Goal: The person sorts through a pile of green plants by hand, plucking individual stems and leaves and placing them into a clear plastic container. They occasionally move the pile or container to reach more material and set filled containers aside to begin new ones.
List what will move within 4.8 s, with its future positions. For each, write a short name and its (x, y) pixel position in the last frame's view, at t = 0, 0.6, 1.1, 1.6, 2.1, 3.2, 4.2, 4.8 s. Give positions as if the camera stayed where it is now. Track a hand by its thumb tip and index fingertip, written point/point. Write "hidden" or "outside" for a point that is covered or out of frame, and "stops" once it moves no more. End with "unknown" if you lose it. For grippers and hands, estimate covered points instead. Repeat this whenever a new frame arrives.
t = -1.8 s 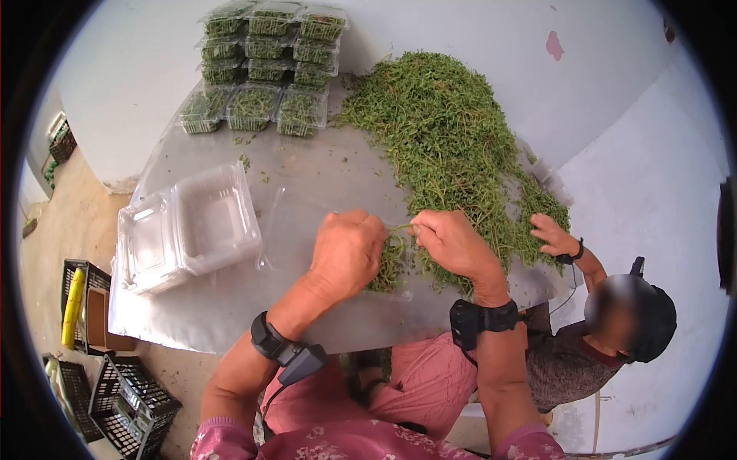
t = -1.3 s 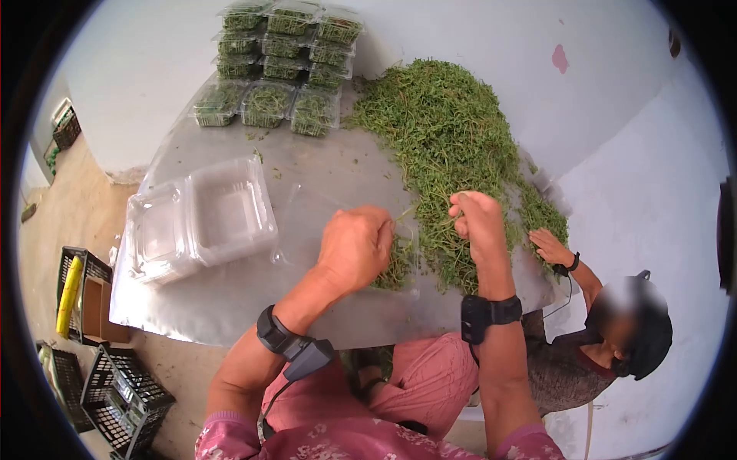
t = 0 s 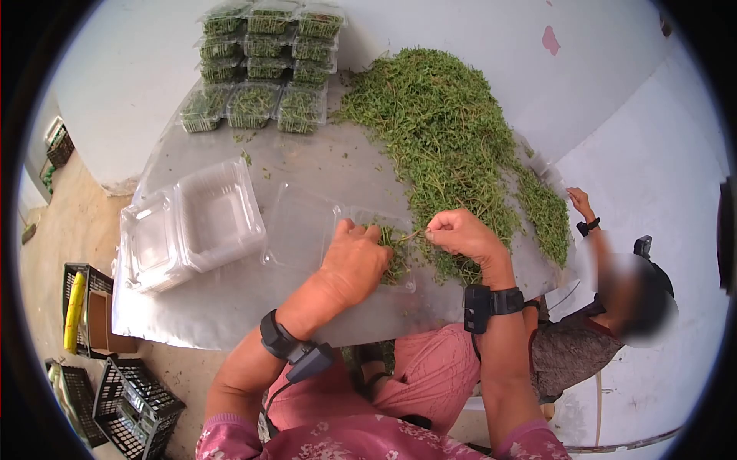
thin brownish stem: (415, 235) (501, 327) hidden hidden hidden hidden hidden hidden
thin green stem: hidden hidden hidden hidden hidden (470, 290) (483, 249) (471, 237)
left hand: (383, 266)/(378, 263) (384, 263)/(380, 262) (387, 259)/(383, 255) (388, 254)/(382, 252) (389, 243)/(392, 239) (391, 242)/(395, 239) (387, 240)/(393, 237) (384, 232)/(383, 230)
right hand: (428, 236)/(429, 239) (503, 322)/(508, 322) (483, 242)/(485, 241) (487, 239)/(491, 238) (480, 248)/(479, 250) (487, 282)/(486, 270) (488, 237)/(477, 236) (473, 241)/(472, 242)

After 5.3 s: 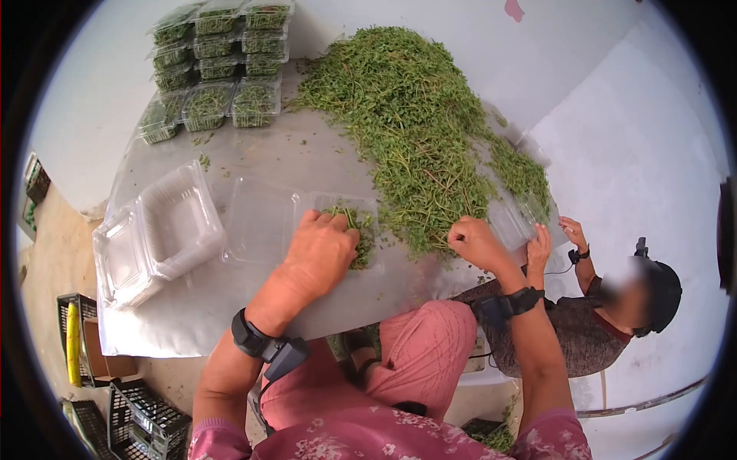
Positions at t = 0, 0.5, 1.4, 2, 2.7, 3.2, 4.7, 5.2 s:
leafy green sprig: hidden (454, 222) (372, 206) (371, 208) (369, 204) (374, 201) hidden hidden
long green stem: hidden hidden hidden hidden hidden hidden (445, 197) (431, 188)
left hand: (350, 253)/(346, 245) (350, 245)/(345, 242) (364, 227)/(361, 231) (368, 231)/(371, 225) (369, 242)/(366, 247) (339, 216)/(335, 220) (342, 239)/(342, 235) (343, 234)/(344, 228)
right hand: (453, 242)/(455, 240) (457, 215)/(456, 217) (384, 186)/(380, 188) (384, 195)/(369, 187) (370, 197)/(373, 197) (374, 202)/(374, 203) (443, 221)/(441, 219) (438, 202)/(435, 198)

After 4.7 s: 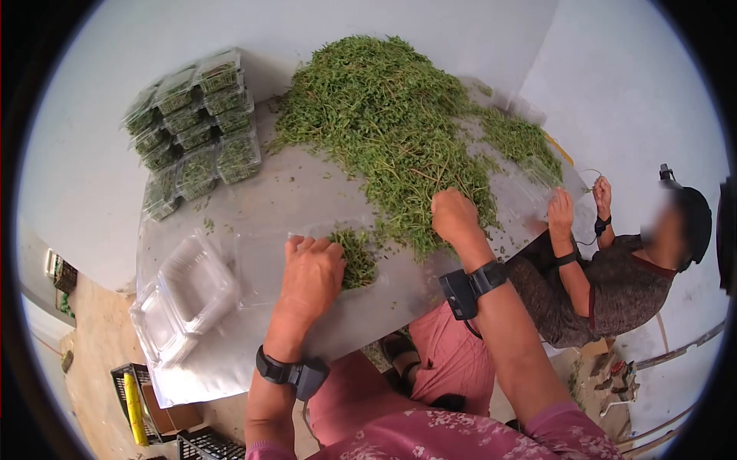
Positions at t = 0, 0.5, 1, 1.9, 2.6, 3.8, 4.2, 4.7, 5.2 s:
long green stem: (436, 190) (416, 187) (371, 231) (377, 232) (353, 240) hidden hidden hidden hidden
left hand: (338, 263)/(338, 259) (337, 258)/(336, 253) (341, 247)/(344, 236) (343, 245)/(341, 243) (329, 255)/(328, 248) (346, 266)/(341, 264) (345, 267)/(340, 265) (322, 242)/(324, 235) (353, 271)/(350, 262)
right hand: (442, 215)/(439, 213) (426, 200)/(423, 196) (384, 234)/(381, 231) (368, 210)/(366, 208) (363, 238)/(367, 238) (423, 220)/(418, 217) (412, 190)/(413, 197) (375, 220)/(375, 217) (417, 222)/(416, 212)

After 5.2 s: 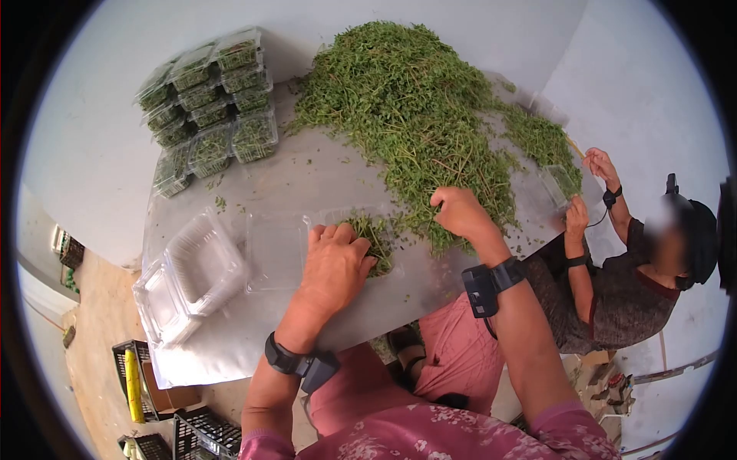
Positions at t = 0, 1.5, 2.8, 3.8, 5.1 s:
leafy green sprig: hidden (382, 227) (373, 223) (369, 212) (324, 227)
left hand: (369, 260)/(366, 250) (363, 235)/(362, 222) (364, 240)/(357, 251) (333, 216)/(322, 232) (328, 231)/(324, 221)
right hand: (436, 214)/(435, 204) (394, 230)/(386, 224) (384, 205)/(381, 198) (415, 183)/(411, 176) (385, 216)/(381, 204)

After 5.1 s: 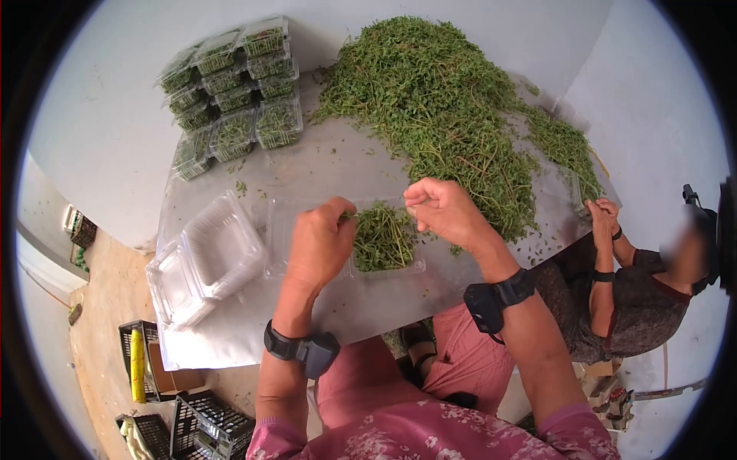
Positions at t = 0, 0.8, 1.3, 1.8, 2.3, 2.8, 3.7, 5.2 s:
curved green stem: hidden hidden hidden (449, 173) (449, 188) (504, 235) hidden hidden
left hand: (352, 220)/(349, 211) (378, 254)/(374, 245) (381, 245)/(377, 241) (376, 225)/(380, 218) (376, 226)/(381, 221) (379, 229)/(383, 225) (377, 231)/(380, 226) (344, 205)/(347, 201)
right hand: (410, 209)/(406, 197) (420, 208)/(419, 200) (487, 199)/(487, 199) (474, 179)/(469, 175) (466, 190)/(457, 187) (521, 240)/(510, 234) (477, 220)/(466, 210) (404, 209)/(401, 207)

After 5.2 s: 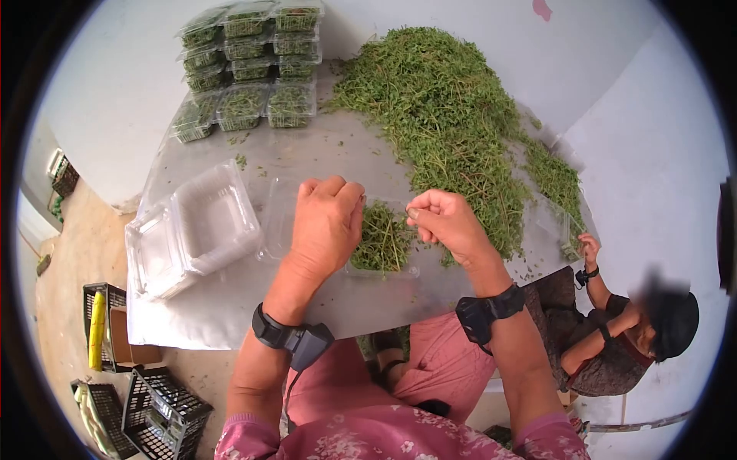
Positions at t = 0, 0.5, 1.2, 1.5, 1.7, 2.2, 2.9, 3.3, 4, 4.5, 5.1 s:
branching leafy sprig: hidden hidden hidden hidden hidden (458, 209) (485, 195) (468, 198) (423, 217) (416, 213) (408, 220)
left hand: (356, 199)/(360, 195) (368, 222)/(375, 220) (364, 204)/(371, 192) (392, 238)/(392, 228) (389, 250)/(390, 236) (385, 255)/(385, 246) (387, 253)/(386, 242) (398, 237)/(399, 226) (404, 243)/(403, 243) (380, 209)/(384, 219) (359, 194)/(364, 202)
right hand: (411, 214)/(407, 211) (389, 254)/(379, 248) (404, 220)/(405, 215) (465, 192)/(463, 194) (470, 207)/(469, 209) (457, 219)/(457, 203) (484, 191)/(484, 189) (481, 188)/(477, 185) (433, 206)/(427, 200) (423, 213)/(416, 208) (412, 217)/(409, 215)

